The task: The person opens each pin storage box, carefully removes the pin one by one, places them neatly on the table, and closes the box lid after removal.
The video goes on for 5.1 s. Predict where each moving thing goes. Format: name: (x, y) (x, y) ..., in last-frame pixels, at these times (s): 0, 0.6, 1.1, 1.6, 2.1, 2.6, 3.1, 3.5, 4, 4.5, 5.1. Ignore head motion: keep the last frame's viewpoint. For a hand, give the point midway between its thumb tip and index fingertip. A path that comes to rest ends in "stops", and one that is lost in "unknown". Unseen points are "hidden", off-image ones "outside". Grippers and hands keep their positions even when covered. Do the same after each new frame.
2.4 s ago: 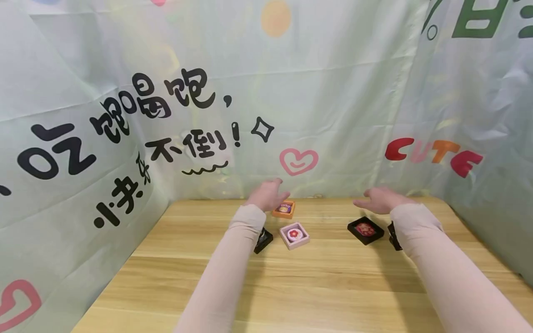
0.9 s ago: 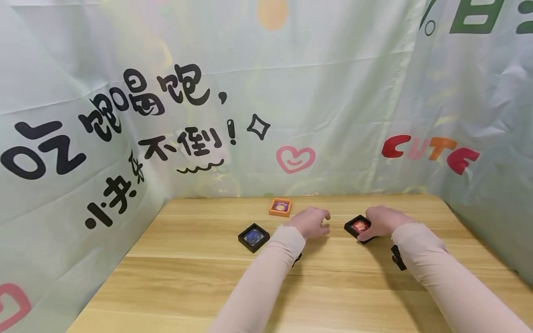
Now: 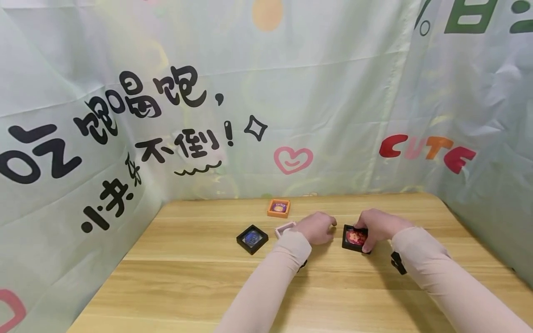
black hinged pin display box: (356, 239) (354, 244) (354, 246) (354, 250) (350, 254) (345, 259) (340, 264) (336, 269) (330, 274) (321, 276) (311, 272)
round red pin with yellow star: (356, 238) (355, 243) (354, 245) (354, 249) (350, 252) (346, 259) (340, 264) (336, 269) (330, 274) (321, 276) (310, 271)
left hand: (340, 233) (346, 239) (350, 241) (347, 247) (339, 256) (336, 266) (331, 270) (325, 277) (315, 286) (311, 286) (308, 273)
right hand: (365, 243) (364, 249) (366, 253) (373, 257) (366, 264) (355, 273) (352, 279) (347, 283) (339, 284) (330, 285) (318, 275)

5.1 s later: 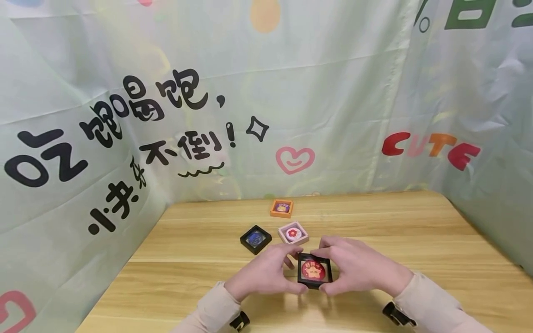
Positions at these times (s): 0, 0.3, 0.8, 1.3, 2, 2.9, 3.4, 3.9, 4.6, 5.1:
black hinged pin display box: (314, 271) (314, 265) (313, 260) (309, 255) (307, 256) (312, 268) (314, 271) stops
round red pin with yellow star: (313, 270) (313, 265) (313, 260) (308, 255) (307, 256) (311, 268) stops
left hand: (311, 272) (311, 269) (312, 264) (310, 261) (309, 262) (314, 274) (316, 277) (316, 278) (315, 273) (314, 274)
right hand: (321, 273) (320, 267) (314, 262) (311, 256) (308, 258) (326, 278) stops

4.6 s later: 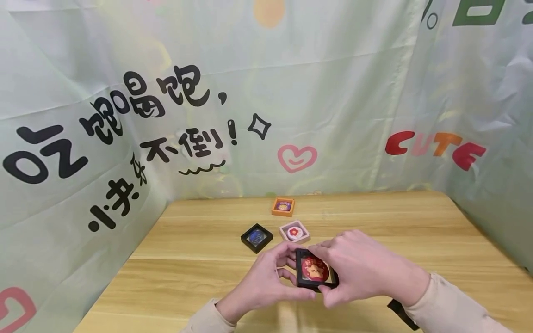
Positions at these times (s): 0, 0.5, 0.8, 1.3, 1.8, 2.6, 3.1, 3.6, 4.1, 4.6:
right hand: (330, 282) (330, 283) (326, 279) (317, 265) (317, 255) (322, 250) (321, 246) (323, 242) (325, 240) (325, 237)

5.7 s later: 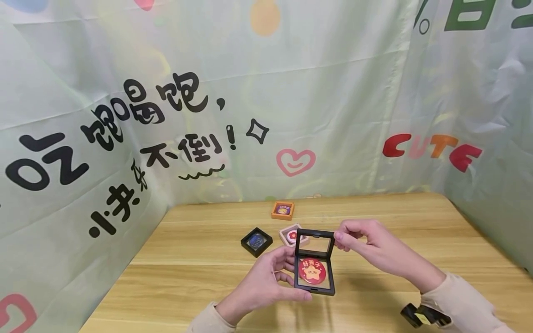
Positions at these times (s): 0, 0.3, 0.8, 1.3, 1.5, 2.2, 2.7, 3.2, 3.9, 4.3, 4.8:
right hand: (342, 242) (344, 245) (341, 246) (335, 249) (327, 262) (312, 278) (307, 280) (308, 284) stops

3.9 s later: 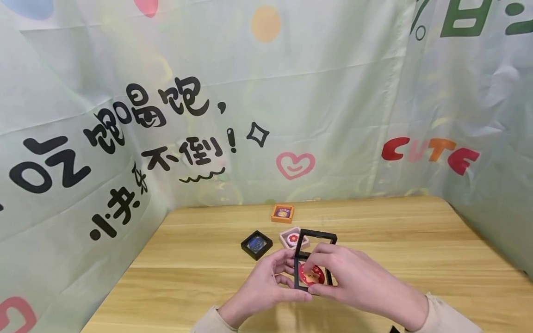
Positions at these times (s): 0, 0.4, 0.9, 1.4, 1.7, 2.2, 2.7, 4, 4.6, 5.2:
round red pin with yellow star: (311, 275) (313, 276) (314, 277) (315, 274) (318, 273) (323, 270) (332, 268) (358, 256) (362, 256) (365, 257)
left hand: (312, 277) (313, 276) (312, 276) (309, 275) (308, 274) (304, 271) stops
right hand: (310, 288) (311, 287) (311, 287) (314, 283) (317, 281) (325, 278) (332, 273) (358, 261) (362, 261) (365, 261)

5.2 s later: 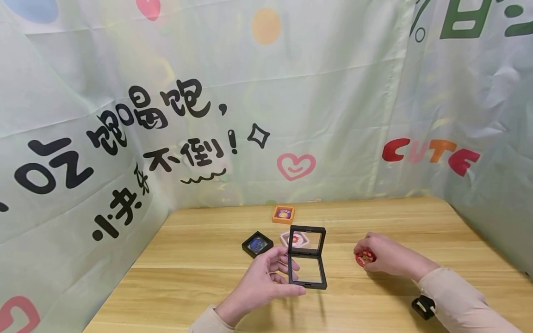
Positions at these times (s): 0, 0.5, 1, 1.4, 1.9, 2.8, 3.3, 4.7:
black hinged pin display box: (306, 257) (307, 257) (312, 259) (312, 261) (313, 262) (312, 263) (311, 267) (310, 268)
right hand: (365, 262) (360, 259) (339, 242) (334, 239) (328, 240) (324, 243) (323, 249) (318, 262)

